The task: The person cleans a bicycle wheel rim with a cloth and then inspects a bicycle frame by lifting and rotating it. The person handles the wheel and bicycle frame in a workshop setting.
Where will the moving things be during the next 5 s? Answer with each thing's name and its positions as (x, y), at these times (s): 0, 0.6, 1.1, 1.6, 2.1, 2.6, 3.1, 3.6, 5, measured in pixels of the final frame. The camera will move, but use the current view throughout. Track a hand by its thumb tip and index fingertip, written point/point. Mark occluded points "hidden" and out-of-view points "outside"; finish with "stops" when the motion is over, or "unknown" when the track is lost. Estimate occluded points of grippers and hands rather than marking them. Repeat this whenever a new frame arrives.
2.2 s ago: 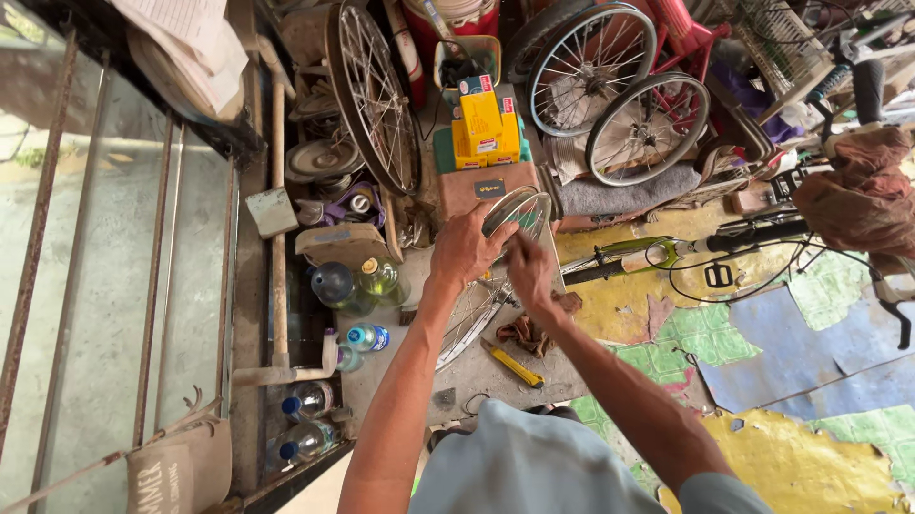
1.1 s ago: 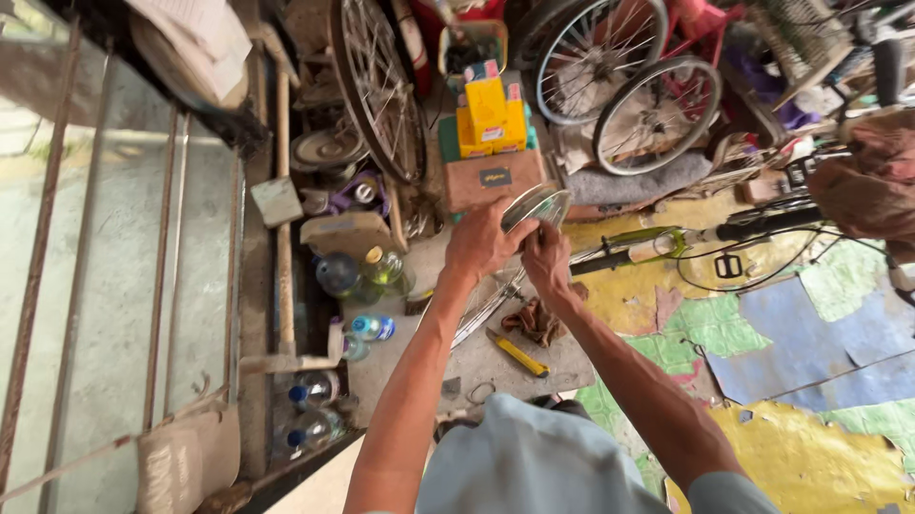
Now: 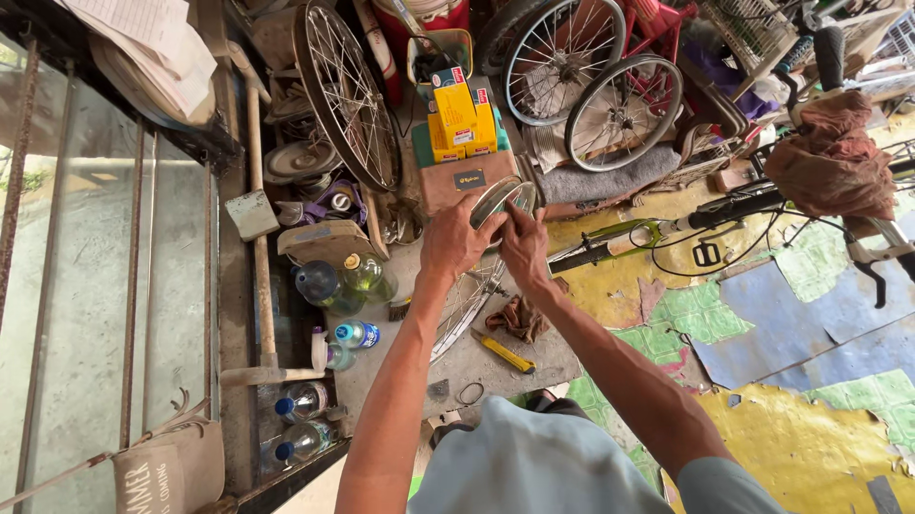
bare silver spoked bicycle wheel: (476, 271) (469, 268) (466, 263) (473, 264) (475, 267) (487, 272) (492, 273) stops
small brown rag: (520, 317) (520, 317) (520, 317) (520, 317) (520, 317) (520, 317) (520, 317) (532, 310) (525, 253)
left hand: (506, 217)/(485, 191) (489, 207)/(467, 195) (491, 203)/(471, 182) (499, 212)/(479, 189) (497, 210)/(479, 187) (532, 221)/(509, 215) (519, 222)/(495, 199) (534, 229)/(510, 210) (532, 235)/(509, 219)
right hand: (509, 218)/(502, 210) (492, 233)/(484, 226) (492, 239)/(485, 236) (499, 240)/(493, 236) (506, 253)/(493, 240) (519, 256)/(511, 257) (529, 314)/(517, 306) (528, 339)/(527, 300) (523, 244)/(517, 232)

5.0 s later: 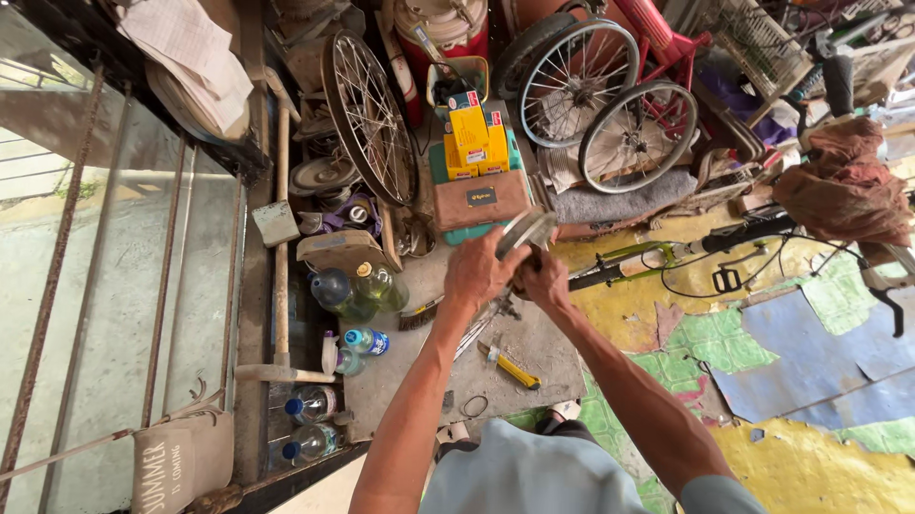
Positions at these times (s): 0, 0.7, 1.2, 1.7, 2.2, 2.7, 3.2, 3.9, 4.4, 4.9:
bare silver spoked bicycle wheel: (496, 288) (496, 281) (496, 280) (489, 281) (486, 281) (474, 294) (482, 299) (476, 301) (462, 306) (461, 302)
small brown rag: (528, 268) (528, 269) (567, 251) (526, 288) (519, 341) stops
left hand: (530, 250)/(510, 235) (536, 238)/(513, 227) (537, 241)/(515, 226) (531, 239)/(511, 221) (524, 242)/(507, 222) (522, 264)/(496, 245) (503, 271)/(479, 268) (501, 272)/(485, 272) (687, 441)/(679, 417) (671, 421)/(639, 404)
right hand: (527, 261)/(523, 249) (522, 262)/(524, 257) (579, 249)/(576, 239) (534, 286)/(528, 267) (560, 262)/(563, 254) (508, 208)/(501, 223) (495, 218)/(487, 228) (448, 220)/(456, 234) (412, 242)/(433, 247) (405, 245)/(427, 255)

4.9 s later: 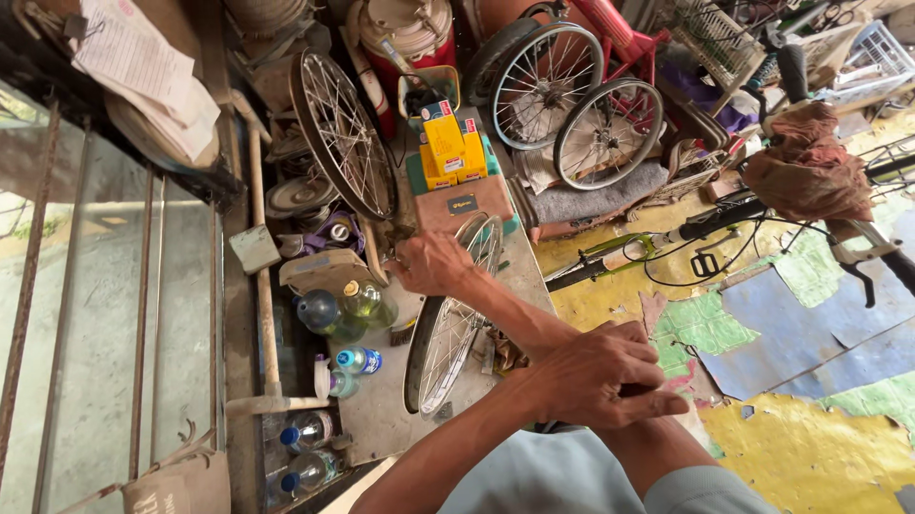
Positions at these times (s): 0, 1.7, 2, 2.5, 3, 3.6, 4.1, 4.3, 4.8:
bare silver spoked bicycle wheel: (455, 314) (474, 303) (474, 297) (478, 287) (476, 280) (476, 281) (462, 293) (456, 294) (483, 290)
small brown rag: (506, 351) (506, 351) (506, 351) (513, 341) (502, 286) (528, 277) (457, 258) (444, 273) (497, 285)
left hand: (678, 417)/(644, 402) (505, 300)/(490, 274) (479, 282)/(459, 267) (469, 275)/(453, 271) (470, 270)/(454, 269) (477, 272)/(455, 270) (465, 268)/(446, 271) (449, 271)/(427, 274) (491, 310)/(464, 280)
right hand: (392, 261)/(415, 269) (439, 227)/(441, 228) (466, 199)/(460, 188) (512, 358)/(516, 317) (513, 289)/(513, 278) (535, 269)/(535, 267) (485, 297)/(486, 264) (507, 312)/(505, 308) (510, 372)/(510, 361)

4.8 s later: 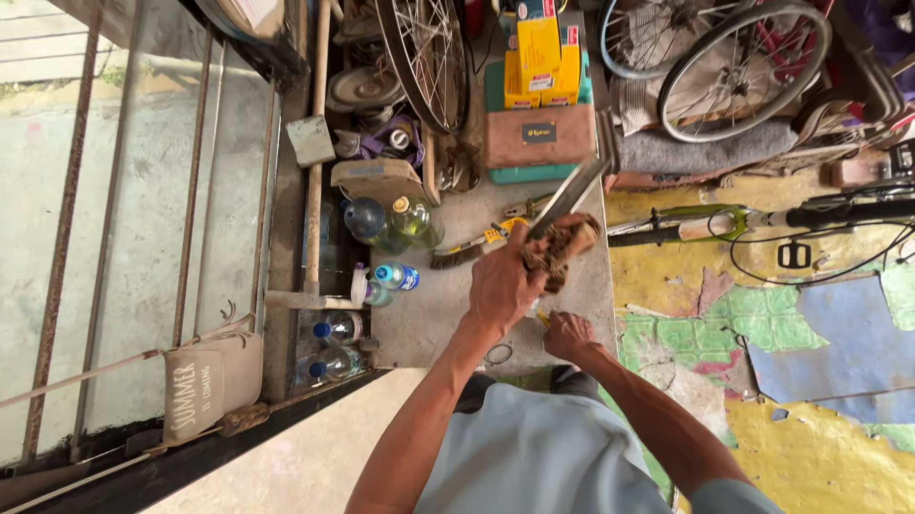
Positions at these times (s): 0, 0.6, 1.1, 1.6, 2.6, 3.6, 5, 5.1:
bare silver spoked bicycle wheel: (540, 243) (540, 247) (530, 250) (519, 271) (509, 270) (503, 286) stops
small brown rag: (560, 247) (560, 256) (545, 294) (519, 380) (517, 380) (512, 410) (506, 380) (509, 377)
yellow utility knife: (543, 320) (640, 184) (552, 127) (549, 109) stops
green-handled pliers: (530, 207) (530, 207) (530, 207) (530, 207) (544, 167) (526, 129) stops
wire brush with yellow handle: (479, 243) (479, 243) (479, 243) (479, 243) (479, 243) (479, 243) (574, 236) (574, 236)
left hand: (544, 266)/(522, 227) (543, 278)/(523, 246) (523, 314)/(508, 284) (513, 370)/(489, 343) (516, 363)/(488, 343) (513, 390)/(481, 368) (502, 367)/(484, 352) (508, 370)/(482, 351)
right hand: (544, 326)/(548, 314) (643, 202)/(642, 205) (572, 122)/(561, 119) (558, 176)/(551, 168) (559, 185)/(556, 158) (510, 220)/(498, 200) (562, 249)/(583, 243) (560, 252)/(584, 245)

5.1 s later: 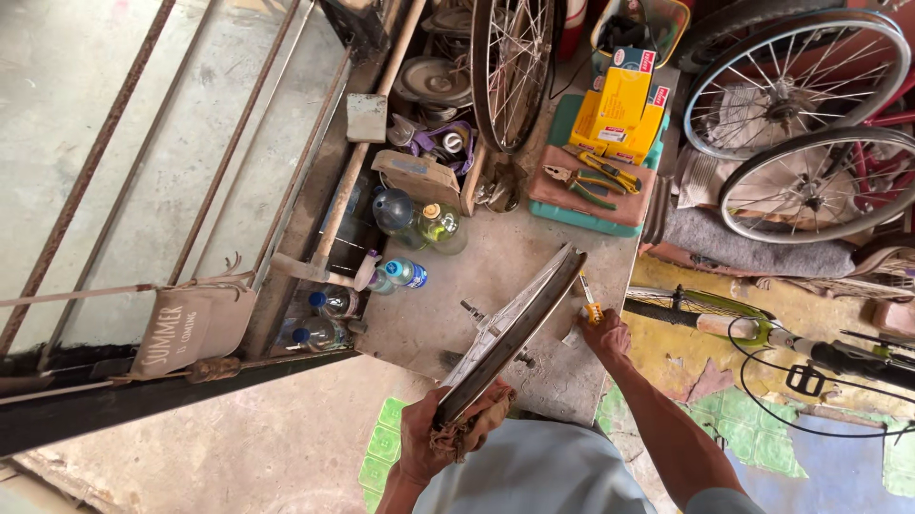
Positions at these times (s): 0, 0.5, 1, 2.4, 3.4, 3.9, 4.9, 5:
bare silver spoked bicycle wheel: (505, 337) (506, 333) (506, 334) (520, 302) (523, 288) (518, 285) (428, 300) (414, 299)
small brown rag: (476, 421) (477, 418) (477, 414) (505, 341) (531, 296) (588, 341) (551, 388) (534, 380)
wire brush with yellow handle: (589, 300) (594, 296) (600, 191) (598, 167) stops
left hand: (475, 421)/(457, 392) (485, 421)/(457, 383) (481, 417)/(457, 382) (486, 338)/(472, 326) (501, 322)/(503, 287) (503, 292)/(501, 274) (384, 304)/(380, 298) (378, 306)/(374, 297)
right hand: (569, 311)/(596, 312) (578, 307)/(588, 308) (620, 227)/(633, 216) (634, 181)/(649, 162) (514, 317)/(520, 302) (581, 359)/(603, 335) (557, 386)/(577, 377) (535, 381)/(559, 375)

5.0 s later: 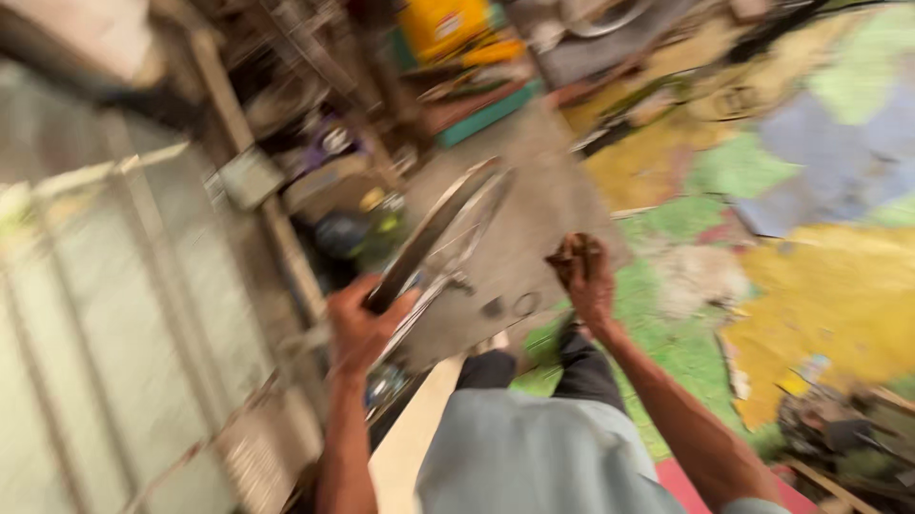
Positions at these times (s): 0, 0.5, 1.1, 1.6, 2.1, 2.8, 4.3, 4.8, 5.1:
bare silver spoked bicycle wheel: (433, 264) (442, 281) (428, 270) (418, 266) (401, 269) (393, 286) (433, 231) (431, 196) (420, 174)
small brown rag: (572, 257) (457, 333) (563, 252) (579, 214) (472, 287) (600, 165) (485, 151) (626, 164) (584, 221)
left hand: (411, 294)/(401, 293) (413, 307)/(407, 290) (400, 310)/(389, 297) (390, 306)/(383, 298) (381, 323)/(368, 314) (368, 348)/(354, 336) (414, 262)/(407, 258) (414, 230)/(408, 225) (396, 196)/(391, 194)
right hand: (573, 256)/(586, 235) (474, 349)/(447, 325) (572, 266)/(561, 242) (583, 229)/(576, 217) (452, 305)/(437, 284) (599, 166)/(596, 152) (484, 160)/(477, 131) (619, 167)/(614, 169) (597, 233)/(591, 211)

